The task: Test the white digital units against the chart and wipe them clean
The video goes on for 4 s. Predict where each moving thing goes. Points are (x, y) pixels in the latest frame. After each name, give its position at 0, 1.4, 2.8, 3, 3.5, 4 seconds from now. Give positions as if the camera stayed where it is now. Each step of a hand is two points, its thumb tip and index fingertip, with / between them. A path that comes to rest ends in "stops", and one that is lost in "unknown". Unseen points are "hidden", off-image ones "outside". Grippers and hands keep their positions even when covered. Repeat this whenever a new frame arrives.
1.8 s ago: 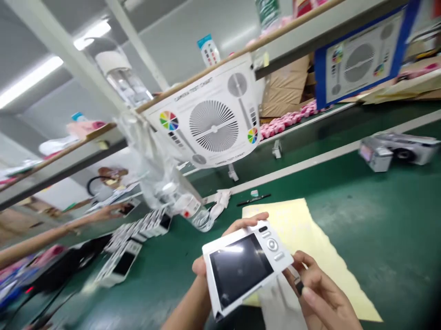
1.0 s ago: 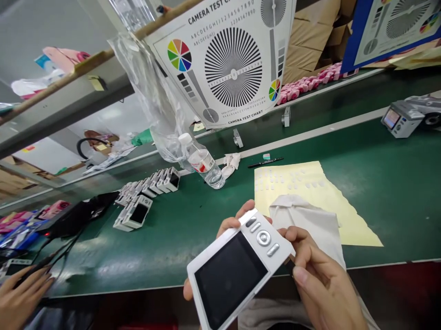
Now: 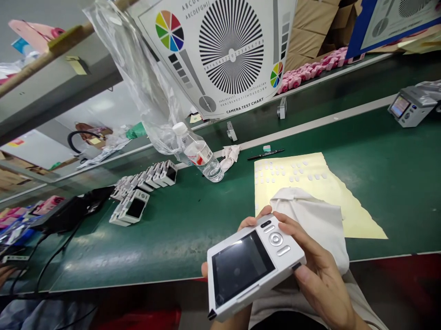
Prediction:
white digital camera with flip screen: (254, 263) (284, 266) (287, 236) (282, 233) (284, 230) (286, 231)
left hand: (206, 267)/(251, 215) (270, 287)/(272, 199) (284, 265)/(259, 216) (285, 262)/(257, 215) (289, 269)/(258, 212) (286, 270)/(258, 212)
right hand: (291, 262)/(279, 229) (338, 249)/(289, 233) (323, 221)/(299, 205) (309, 226)/(294, 203) (308, 226)/(294, 203) (308, 222)/(294, 202)

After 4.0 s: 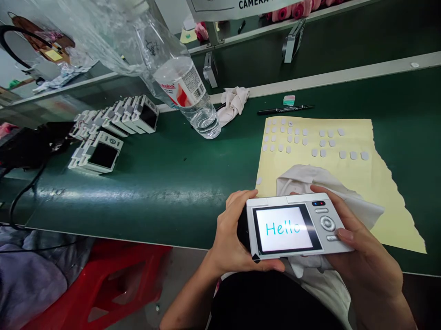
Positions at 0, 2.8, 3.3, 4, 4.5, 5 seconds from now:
white digital camera with flip screen: (298, 227) (310, 277) (307, 276) (302, 235) (298, 232) (297, 228)
left hand: (289, 278)/(261, 194) (266, 288)/(287, 313) (251, 278)/(254, 281) (273, 245)/(254, 199) (289, 270)/(255, 193) (289, 264)/(255, 189)
right hand: (334, 222)/(317, 188) (334, 274)/(325, 255) (321, 269)/(321, 253) (336, 256)/(334, 201) (328, 233)/(319, 194) (323, 229)/(317, 192)

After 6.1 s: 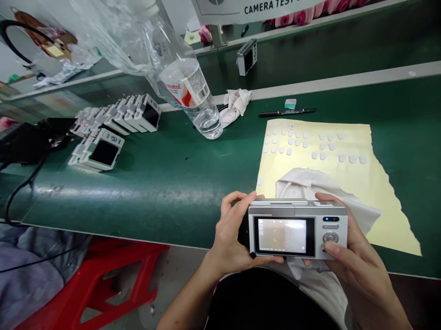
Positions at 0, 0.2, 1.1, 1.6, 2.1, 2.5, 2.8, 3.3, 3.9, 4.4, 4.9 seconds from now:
left hand: (287, 263)/(258, 192) (287, 263)/(258, 192) (289, 258)/(260, 197) (287, 255)/(260, 197) (287, 256)/(260, 196) (292, 267)/(263, 201) (291, 266)/(262, 199) stops
right hand: (324, 233)/(318, 196) (324, 232)/(317, 195) (325, 224)/(319, 198) (325, 226)/(318, 198) (325, 225)/(319, 199) (323, 225)/(322, 202) (323, 223)/(323, 201) (322, 222)/(323, 202) (336, 225)/(321, 202) (331, 220)/(318, 200) (331, 220)/(318, 200)

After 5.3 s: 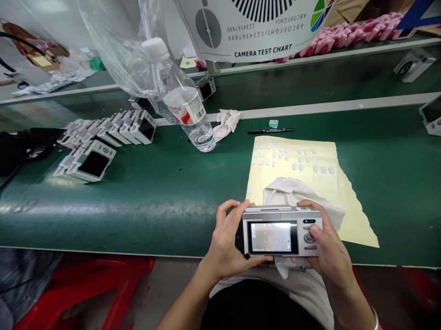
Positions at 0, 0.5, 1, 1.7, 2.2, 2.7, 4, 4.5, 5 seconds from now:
white digital camera with flip screen: (283, 233) (284, 229) (292, 253) (273, 316) (283, 308) (290, 276) (297, 285) (281, 278) (419, 276)
left hand: (275, 258)/(251, 202) (259, 242)/(267, 203) (273, 269)/(291, 223) (268, 329)/(291, 233) (188, 243)/(250, 225) outside/(262, 244) (239, 295)/(254, 286) (238, 287)/(257, 279) (274, 324)/(277, 261)
right hand: (307, 219)/(299, 204) (305, 217)/(300, 201) (315, 235)/(301, 212) (296, 275)/(276, 242) (318, 279)/(300, 250) (326, 254)/(310, 235) (328, 292)/(319, 260) (301, 266)/(301, 235) (326, 219)/(310, 222)

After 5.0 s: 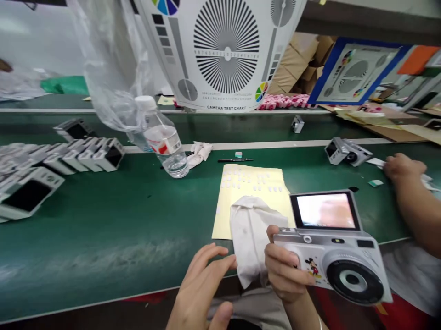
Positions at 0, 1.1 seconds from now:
white digital camera with flip screen: (331, 257) (237, 268)
left hand: (232, 310)/(238, 263) (168, 275)/(188, 229)
right hand: (280, 229)/(266, 231) (262, 240)/(249, 234)

